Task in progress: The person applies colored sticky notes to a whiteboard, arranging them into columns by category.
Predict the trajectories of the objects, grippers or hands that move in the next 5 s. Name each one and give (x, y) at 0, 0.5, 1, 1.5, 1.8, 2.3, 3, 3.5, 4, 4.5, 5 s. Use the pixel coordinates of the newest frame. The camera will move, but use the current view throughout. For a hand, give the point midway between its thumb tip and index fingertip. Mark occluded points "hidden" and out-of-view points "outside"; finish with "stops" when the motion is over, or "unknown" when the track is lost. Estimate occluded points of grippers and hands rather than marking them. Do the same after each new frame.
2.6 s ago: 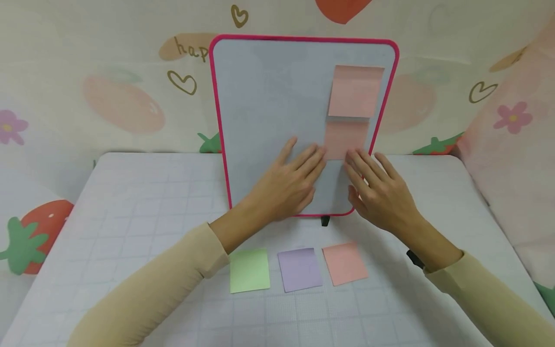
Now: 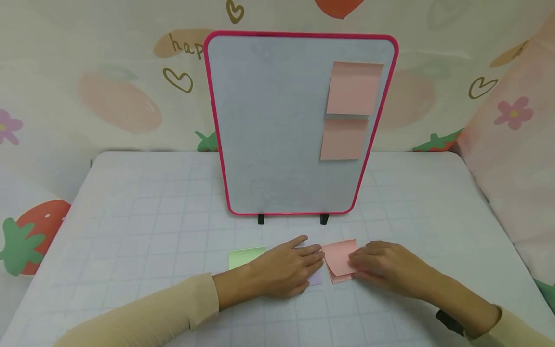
pink sticky note: (342, 258) (341, 253) (340, 248) (340, 244) (339, 239) (340, 203) (341, 183) (341, 178) (340, 180) stops
right hand: (344, 262) (350, 258) (351, 249) (350, 246) (350, 234) (347, 208) (347, 192) (345, 188) (343, 190) (343, 191) (340, 194)

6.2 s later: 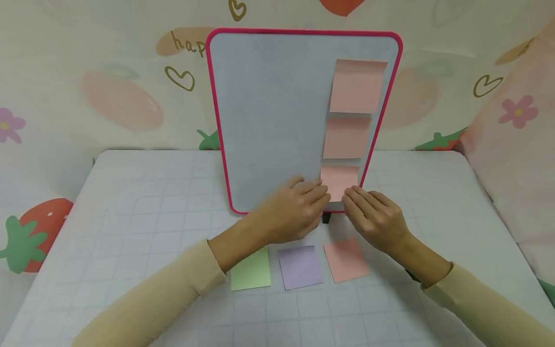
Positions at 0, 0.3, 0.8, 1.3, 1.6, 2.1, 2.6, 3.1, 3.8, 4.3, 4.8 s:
left hand: (317, 205) (311, 186) stops
right hand: (338, 196) (336, 195) (322, 193) (323, 188) (328, 185) (344, 184) (346, 183) (347, 184) (346, 185) (343, 191) (318, 232)

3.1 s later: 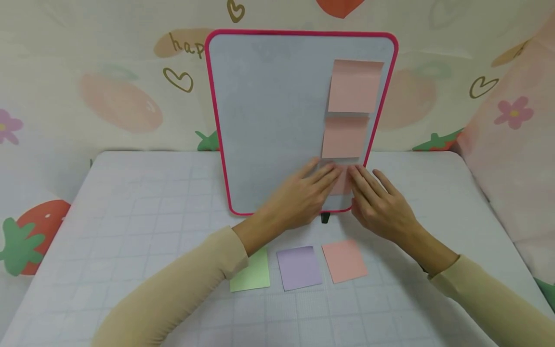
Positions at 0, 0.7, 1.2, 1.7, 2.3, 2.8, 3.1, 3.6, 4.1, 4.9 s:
left hand: (323, 187) (304, 188) (287, 208) (277, 254) (273, 272) stops
right hand: (345, 185) (344, 185) (342, 192) (317, 232) (304, 265) (304, 267) (304, 267) (303, 266) (304, 263) (308, 263)

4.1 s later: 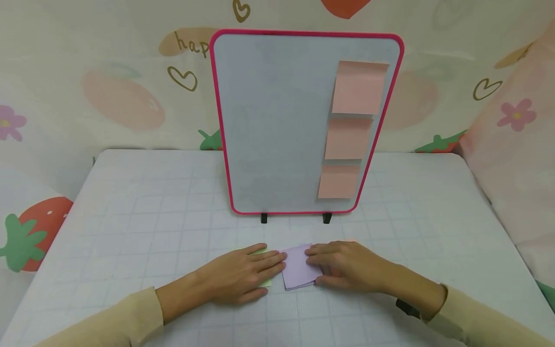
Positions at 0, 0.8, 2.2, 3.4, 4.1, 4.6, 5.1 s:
purple sticky note: (300, 266) (298, 261) (298, 260) (300, 259) (301, 254) (302, 246) (305, 227)
right hand: (305, 263) (310, 263) (310, 262) (313, 262) (312, 251) (314, 239) (315, 223)

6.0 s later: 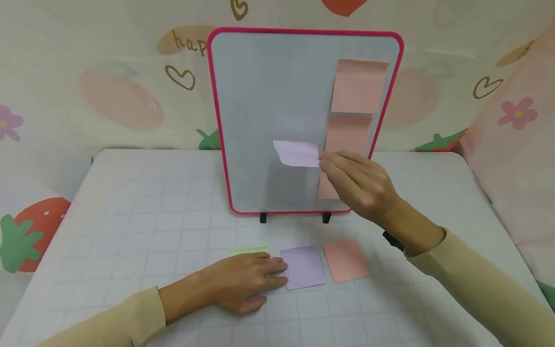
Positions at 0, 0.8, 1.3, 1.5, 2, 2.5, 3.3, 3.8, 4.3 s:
purple sticky note: (297, 153) (305, 85) (305, 79) (305, 81) (304, 76) (303, 80) stops
left hand: (274, 281) (273, 281) (273, 281) (273, 281) (273, 281) (273, 282) (278, 266) (275, 116) (275, 89)
right hand: (317, 165) (324, 105) (321, 99) (319, 101) (320, 97) (316, 102) stops

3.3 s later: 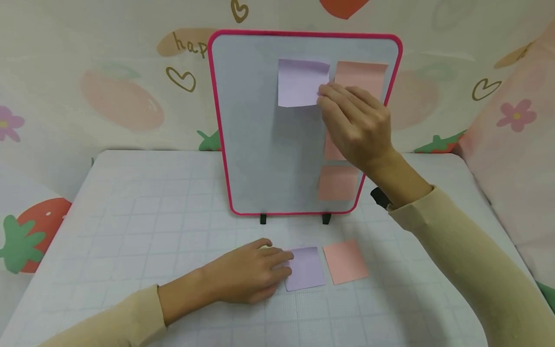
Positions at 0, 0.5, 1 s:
left hand: (278, 267) (275, 117) (275, 91)

